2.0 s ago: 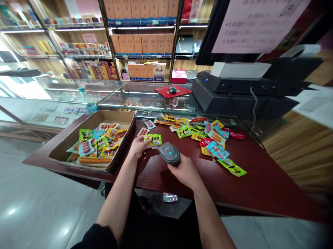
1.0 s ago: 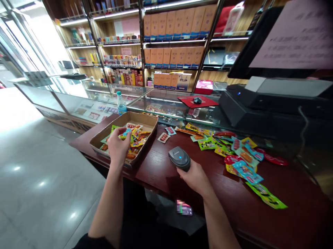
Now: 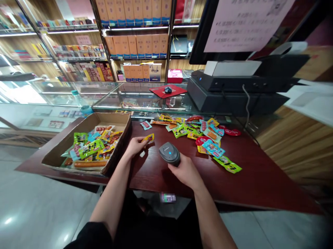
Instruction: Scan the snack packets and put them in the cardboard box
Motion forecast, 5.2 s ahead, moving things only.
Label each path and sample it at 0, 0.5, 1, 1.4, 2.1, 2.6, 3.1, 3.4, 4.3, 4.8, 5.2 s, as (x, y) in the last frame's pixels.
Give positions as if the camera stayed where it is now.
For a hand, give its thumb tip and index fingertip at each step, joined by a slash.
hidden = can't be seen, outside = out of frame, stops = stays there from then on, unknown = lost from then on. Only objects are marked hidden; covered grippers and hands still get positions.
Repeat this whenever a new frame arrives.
gray barcode scanner: (170, 154) (169, 155) (167, 156) (167, 155) (165, 152) (176, 152) (174, 153) (171, 156) (163, 153) (207, 158) (236, 168)
small blue snack packet: (146, 125) (146, 125) (146, 125) (146, 125) (146, 125) (148, 125) (151, 148) (151, 149) hidden hidden hidden
left hand: (150, 141)/(150, 139) (154, 144)/(149, 138) (152, 139)/(150, 138) (152, 137)/(148, 138) (126, 129)/(126, 128) (155, 133)/(151, 127) (150, 151)/(147, 149) (149, 149)/(145, 148) (89, 134)/(83, 130) (193, 147)/(192, 143) (212, 151)/(214, 142)
right hand: (170, 163)/(167, 155) (169, 164)/(167, 155) (167, 166)/(164, 158) (168, 166)/(165, 159) (166, 161)/(164, 156) (175, 161)/(173, 154) (174, 163)/(172, 155) (170, 166)/(168, 159) (163, 163)/(161, 154) (205, 167)/(203, 158) (232, 177)/(231, 170)

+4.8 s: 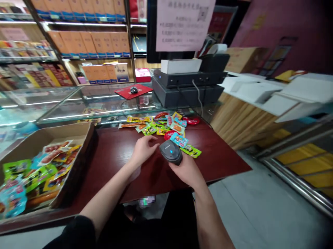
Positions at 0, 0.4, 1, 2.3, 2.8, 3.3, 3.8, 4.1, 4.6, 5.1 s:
gray barcode scanner: (171, 151) (194, 155) (170, 156) (162, 158) (211, 165) (195, 164) (148, 169) (139, 175) (136, 177) (124, 175)
light blue snack packet: (179, 140) (179, 140) (150, 136) hidden hidden hidden hidden hidden hidden hidden
green snack packet: (191, 150) (191, 150) (191, 150) (191, 150) (190, 150) (163, 155) (130, 159) (123, 157) (122, 155) (96, 166)
left hand: (159, 144)/(158, 140) (178, 143)/(179, 135) (150, 138)/(147, 136) (127, 146)/(126, 143) (193, 163)/(194, 145) (158, 161)/(167, 158) (128, 166)/(126, 158) (119, 163)/(117, 158) (116, 164)/(113, 158) (17, 170)/(7, 165)
right hand: (170, 161)/(168, 152) (192, 163)/(191, 158) (168, 166)/(167, 156) (165, 171)/(164, 160) (209, 175)/(207, 166) (194, 174)/(192, 165) (150, 180)/(146, 170) (141, 187)/(136, 176) (138, 189)/(132, 179) (125, 186)/(121, 176)

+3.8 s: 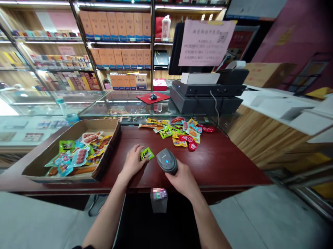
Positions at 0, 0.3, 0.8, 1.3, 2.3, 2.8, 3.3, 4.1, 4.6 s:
gray barcode scanner: (167, 161) (159, 165) (158, 165) (148, 161) (202, 153) (188, 153) (150, 160) (139, 160) (171, 155)
green snack packet: (147, 154) (142, 152) (142, 149) (121, 154) (67, 167) stops
yellow snack packet: (180, 143) (180, 143) (180, 143) (180, 143) (182, 143) (166, 140) (133, 151) hidden hidden
left hand: (147, 158)/(146, 152) (141, 153)/(139, 150) (141, 153)/(137, 149) (81, 141)/(74, 137) (179, 141)/(174, 137) (163, 141)/(163, 137) (132, 153)/(128, 149) (81, 142)/(75, 140) (147, 139)/(145, 135)
right hand: (168, 170)/(165, 161) (161, 175)/(156, 165) (159, 175)/(154, 166) (149, 170)/(146, 162) (200, 159)/(199, 153) (187, 160)/(186, 155) (150, 167)/(147, 159) (141, 168)/(138, 161) (172, 164)/(170, 156)

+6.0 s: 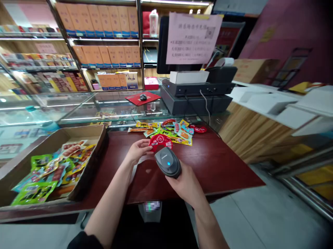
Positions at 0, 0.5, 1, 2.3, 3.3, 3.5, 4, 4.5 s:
gray barcode scanner: (168, 163) (153, 164) (131, 169) (177, 154) (154, 161) (139, 169) (124, 178) (125, 179)
curved red snack packet: (160, 141) (149, 142) (98, 135) (43, 167) stops
green snack packet: hidden hidden hidden (158, 137) (136, 147) (124, 149) (113, 155) (100, 155)
left hand: (155, 147)/(152, 142) (141, 150)/(140, 143) (81, 152)/(81, 144) (155, 138)/(154, 133) (134, 149)/(132, 146) (119, 152)/(120, 149) (100, 163)/(106, 157) (81, 163)/(87, 158)
right hand: (167, 171)/(164, 161) (152, 174)/(149, 165) (132, 178)/(128, 170) (177, 162)/(175, 154) (154, 171)/(151, 162) (140, 180)/(136, 168) (125, 190)/(120, 176) (125, 191)/(122, 181)

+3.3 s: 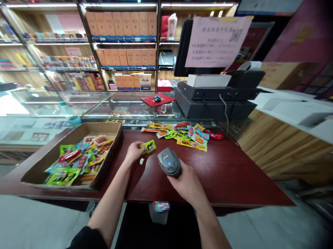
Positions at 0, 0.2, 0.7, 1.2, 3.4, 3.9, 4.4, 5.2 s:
gray barcode scanner: (170, 163) (155, 168) (143, 175) (143, 175) hidden hidden (178, 147) (182, 166)
green snack packet: (149, 147) (139, 147) (130, 152) (119, 150) (92, 156) stops
blue snack packet: (203, 135) (203, 135) (203, 135) (203, 135) (203, 135) (203, 135) (203, 135) (162, 154)
clear sausage stick packet: (150, 130) (150, 130) (150, 130) (150, 130) (141, 135) stops
left hand: (148, 149)/(146, 146) (135, 149)/(135, 147) (121, 157)/(125, 153) (105, 156)/(109, 152) (148, 137)/(145, 131) (156, 171)/(158, 157) (164, 165)/(160, 155) (162, 159)/(158, 155)
right hand: (170, 172)/(167, 163) (156, 178)/(152, 167) (143, 186)/(138, 172) (143, 187)/(140, 177) unknown

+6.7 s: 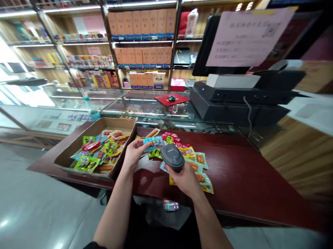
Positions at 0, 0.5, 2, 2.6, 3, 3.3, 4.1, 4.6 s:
gray barcode scanner: (172, 157) (143, 157) (187, 164) (183, 163) (183, 163) (184, 163) (128, 148) (168, 148)
blue snack packet: (153, 143) (84, 146) (94, 147) (94, 147) (94, 147) (94, 147) hidden hidden
blue sausage packet: (165, 167) (165, 167) (167, 144) (164, 149) (167, 148) (168, 149) hidden hidden
left hand: (149, 142)/(146, 142) (99, 146)/(97, 141) (166, 145)/(162, 146) (167, 147)/(165, 143) (171, 153)/(168, 144) (171, 154)/(168, 149) (100, 138)/(94, 133) (157, 143)/(154, 139)
right hand: (167, 166)/(166, 161) (140, 168)/(140, 165) (183, 174)/(182, 168) (180, 173)/(180, 167) (180, 172)/(179, 168) (181, 173)/(180, 168) (129, 159)/(128, 153) (165, 159)/(164, 151)

